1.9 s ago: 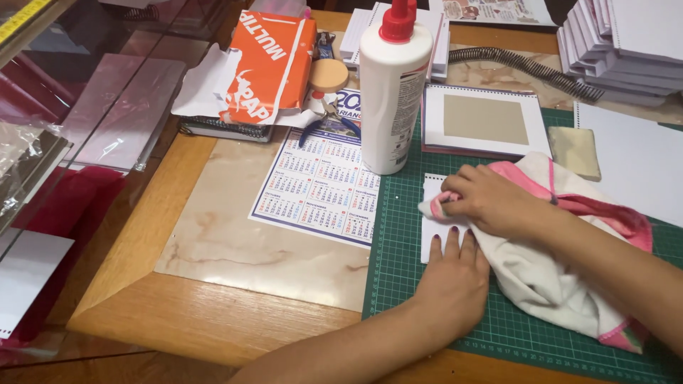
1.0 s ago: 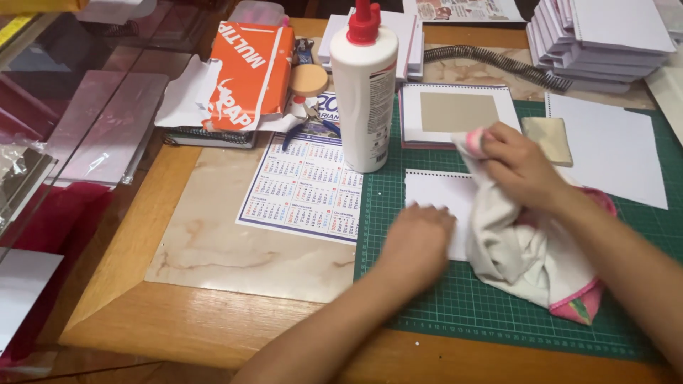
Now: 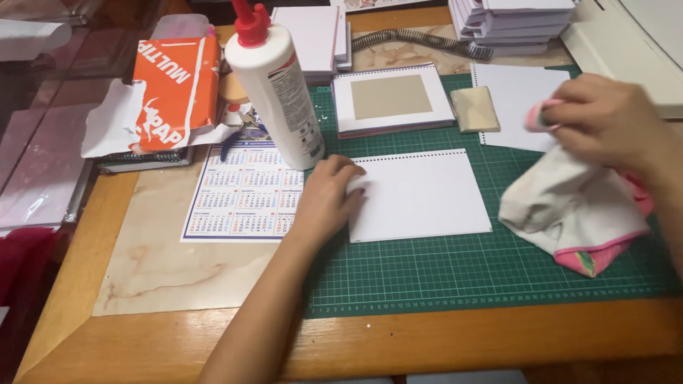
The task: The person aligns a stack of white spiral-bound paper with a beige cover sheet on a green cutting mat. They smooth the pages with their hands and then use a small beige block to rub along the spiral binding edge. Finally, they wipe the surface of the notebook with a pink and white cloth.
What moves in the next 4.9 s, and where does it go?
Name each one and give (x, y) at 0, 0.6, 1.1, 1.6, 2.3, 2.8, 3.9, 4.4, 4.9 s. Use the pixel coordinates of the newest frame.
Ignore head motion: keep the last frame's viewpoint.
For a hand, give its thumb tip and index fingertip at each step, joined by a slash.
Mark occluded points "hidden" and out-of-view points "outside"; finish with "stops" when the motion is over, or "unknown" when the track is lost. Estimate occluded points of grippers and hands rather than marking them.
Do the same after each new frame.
pink and white cloth: (576, 203) (586, 200) (576, 182) (537, 185) (601, 173) (602, 194) (624, 181) (597, 175) (597, 175)
left hand: (362, 193)/(362, 174) (385, 205)/(387, 183) (380, 202)/(386, 179) (379, 201)/(385, 177) (382, 199)/(387, 178) (393, 210)/(398, 181) (361, 183)/(368, 161) (359, 183)/(364, 153) (364, 175)/(344, 138)
right hand: (558, 120)/(547, 123) (532, 181)/(509, 178) (442, 241)/(431, 235) (433, 236)/(436, 233) (526, 206)/(522, 201) (481, 231)/(463, 230) (512, 210)/(502, 182) (483, 163)/(476, 133) (480, 176)/(468, 145)

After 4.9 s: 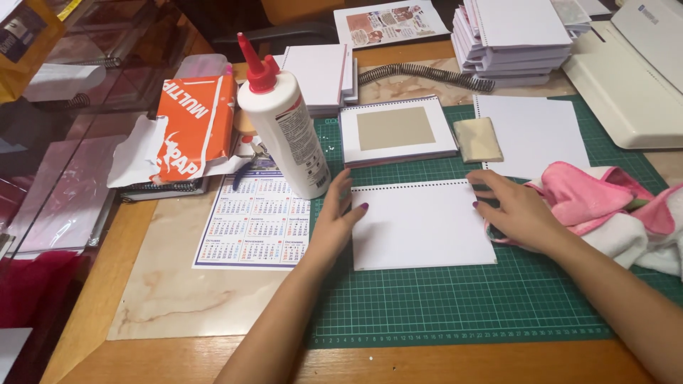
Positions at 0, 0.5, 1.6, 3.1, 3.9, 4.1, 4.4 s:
white hole-punched notebook cover: (420, 224) (422, 221) (416, 214) (422, 217) (414, 211) (408, 207) (411, 202)
left hand: (365, 207)/(347, 170) (351, 203)/(325, 172) (357, 194)/(349, 174) (357, 196)/(352, 177) (351, 196)/(344, 179) (347, 195)/(339, 179) (347, 195)/(344, 176)
right hand: (481, 207)/(468, 176) (478, 213)/(471, 179) (424, 156)/(407, 143) (394, 166)/(373, 141) (466, 151)/(458, 132) (473, 154)/(459, 132) (481, 200)/(463, 148)

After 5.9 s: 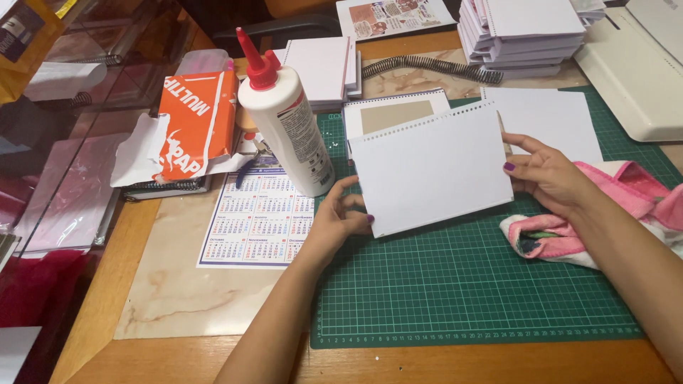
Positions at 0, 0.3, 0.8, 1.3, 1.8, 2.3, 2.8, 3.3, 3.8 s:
white hole-punched notebook cover: (431, 169) (435, 174) (451, 200) (433, 189) (433, 205) (433, 210) (433, 204) (421, 181) (567, 69)
left hand: (371, 220)/(362, 179) (367, 213)/(364, 181) (369, 218)/(375, 189) (336, 182)/(377, 176) (386, 224)/(382, 191) (380, 217)/(382, 195) (396, 222)/(397, 208) (393, 217)/(388, 195) (393, 216)/(392, 187)
right hand: (506, 168)/(498, 137) (505, 170)/(494, 153) (516, 148)/(495, 149) (506, 175)/(485, 151) (497, 190)/(479, 173) (489, 200)/(472, 185) (492, 196)/(474, 180) (494, 192)/(477, 168) (609, 114)/(598, 96)

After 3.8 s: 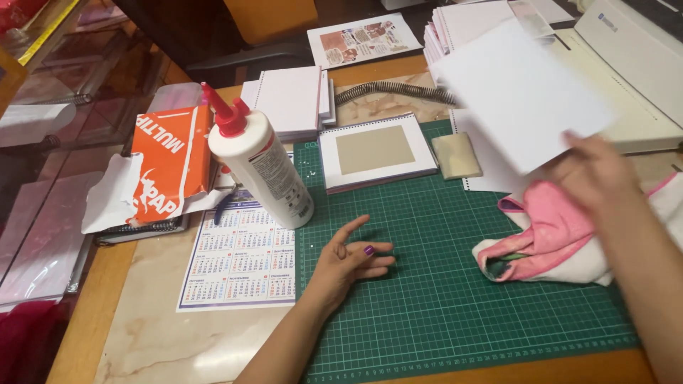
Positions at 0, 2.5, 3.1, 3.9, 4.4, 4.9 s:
pink and white cloth: (571, 237) (548, 229) (500, 256) (527, 262) (594, 234) (589, 245)
white hole-punched notebook cover: (523, 96) (593, 114) stops
left hand: (370, 248)/(369, 217) (302, 214)/(301, 205) (308, 217)/(306, 207) (304, 217)/(304, 207) (331, 223)/(337, 218) (356, 234)/(360, 249)
right hand: (564, 137)/(554, 119) (552, 225)/(545, 214) (407, 308)/(383, 260) (461, 303)/(425, 277) (579, 289)/(526, 253) (400, 180)/(386, 155)

